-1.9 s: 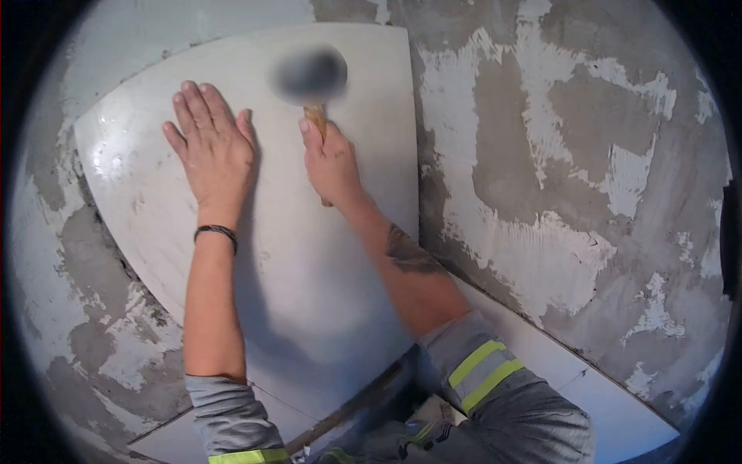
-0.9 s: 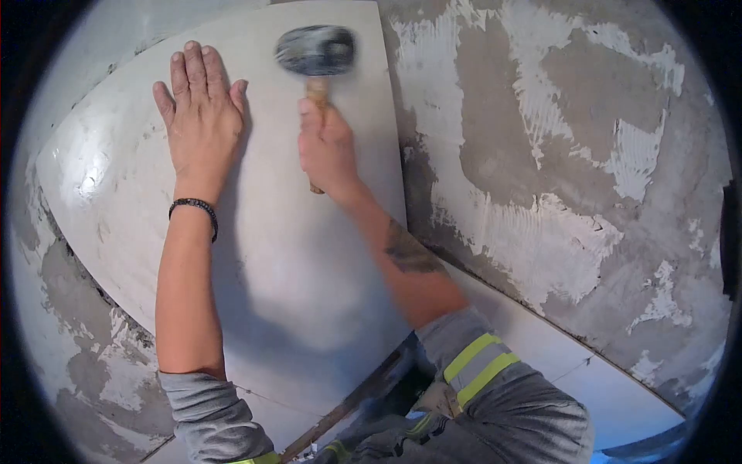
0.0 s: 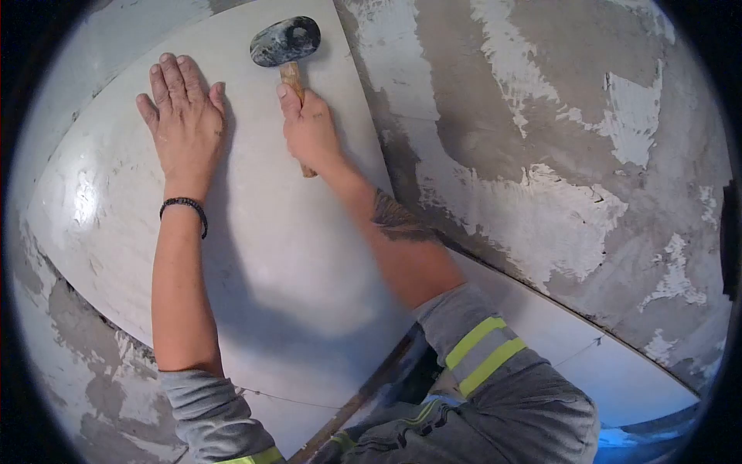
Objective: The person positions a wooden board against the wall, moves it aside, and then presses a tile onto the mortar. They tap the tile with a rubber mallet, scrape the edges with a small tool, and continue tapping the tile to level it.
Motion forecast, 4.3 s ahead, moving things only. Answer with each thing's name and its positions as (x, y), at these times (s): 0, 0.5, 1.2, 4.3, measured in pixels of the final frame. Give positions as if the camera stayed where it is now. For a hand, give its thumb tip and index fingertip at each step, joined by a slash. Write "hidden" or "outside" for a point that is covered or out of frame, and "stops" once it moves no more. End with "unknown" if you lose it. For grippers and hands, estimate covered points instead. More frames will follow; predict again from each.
black rubber mallet with wooden handle: (289, 64) (322, 56) (318, 63) hidden
right hand: (284, 87)/(290, 110) (310, 81)/(305, 106) (316, 82)/(314, 106) unknown

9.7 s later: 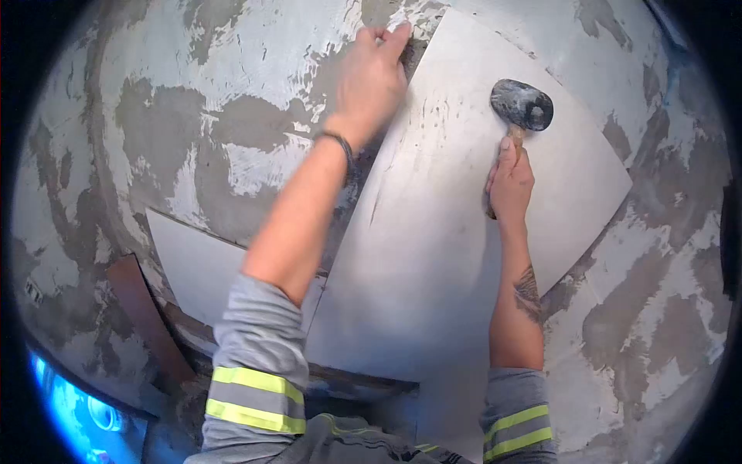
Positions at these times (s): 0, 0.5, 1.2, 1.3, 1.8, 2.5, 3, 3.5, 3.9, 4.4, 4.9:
black rubber mallet with wooden handle: (517, 125) (518, 124) (516, 125) (516, 126) (518, 132) (514, 127) (512, 138) (515, 129) (508, 137) (494, 184) (484, 207)
left hand: (412, 64)/(407, 38) (411, 59)/(418, 49) (376, 125)/(393, 110) (378, 136)/(389, 118) (303, 169)/(294, 159) (176, 223)/(170, 218) (193, 236)/(193, 223) (219, 233)/(214, 237) (328, 267)/(316, 255) (332, 279)/(322, 269) (331, 276)/(320, 267)
right hand: (507, 137)/(498, 155) (507, 136)/(496, 158) (507, 137)/(495, 161) (507, 137)/(495, 160) (508, 141)/(495, 165) (507, 143)/(495, 161) (508, 145)/(496, 161) (505, 143)/(496, 162) (493, 150)/(485, 164) (490, 193)/(479, 207) (469, 224)/(467, 221)

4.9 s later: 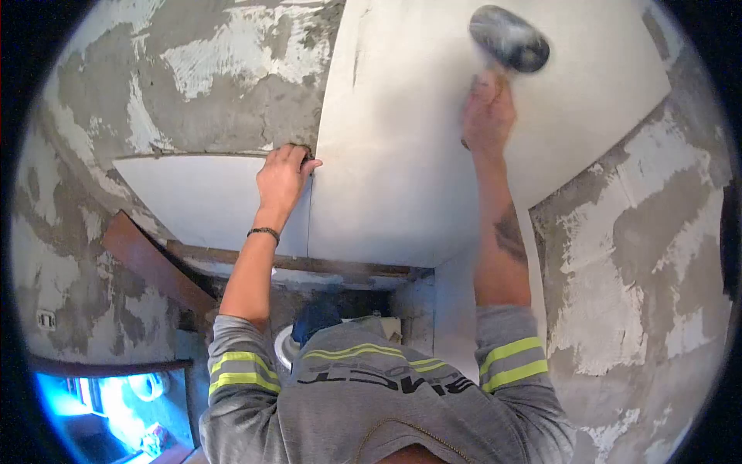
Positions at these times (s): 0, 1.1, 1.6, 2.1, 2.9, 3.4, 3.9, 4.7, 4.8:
black rubber mallet with wooden handle: (503, 61) (530, 120) (520, 109) (479, 140) (466, 161) (484, 172) (453, 149) (457, 173) (444, 163)
left hand: (317, 159)/(302, 152) (422, 143)/(392, 92) (425, 155)/(396, 102) (408, 176)/(395, 129) (394, 172)/(389, 130) (386, 172)/(375, 133) (389, 170)/(373, 129) (390, 166)/(367, 130) (395, 166)/(370, 129)
right hand: (486, 79)/(481, 78) (485, 123)/(476, 133) (499, 122)/(489, 131) (460, 148)/(458, 153) (453, 165)/(448, 164) (466, 175)/(459, 174) (441, 162)/(438, 165) (445, 177)/(434, 181) (440, 172)/(434, 177)

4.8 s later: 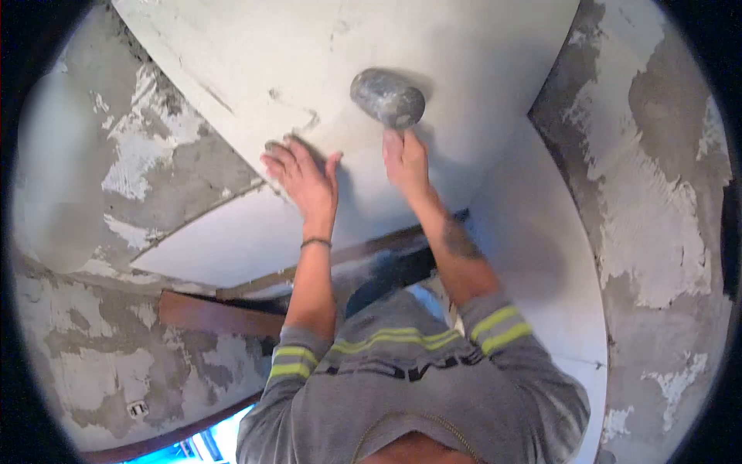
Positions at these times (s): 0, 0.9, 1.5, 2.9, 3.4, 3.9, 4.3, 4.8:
black rubber mallet with wooden handle: (390, 114) (394, 50) outside hidden hidden hidden hidden hidden
left hand: (340, 145)/(289, 128) (311, 83)/(239, 64) unknown
right hand: (388, 127)/(389, 133) (393, 70)/(387, 71) outside unknown

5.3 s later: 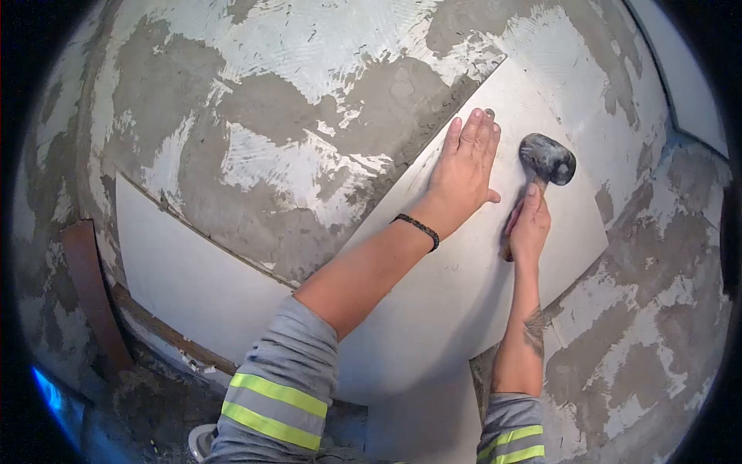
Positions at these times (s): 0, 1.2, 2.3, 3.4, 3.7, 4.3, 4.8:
black rubber mallet with wooden handle: (541, 177) (536, 199) (550, 246) (528, 274) (433, 401) outside outside
right hand: (538, 185)/(522, 203) (539, 205)/(522, 209) (544, 254)/(526, 259) (519, 286)/(505, 290) (427, 404)/(428, 399) outside outside

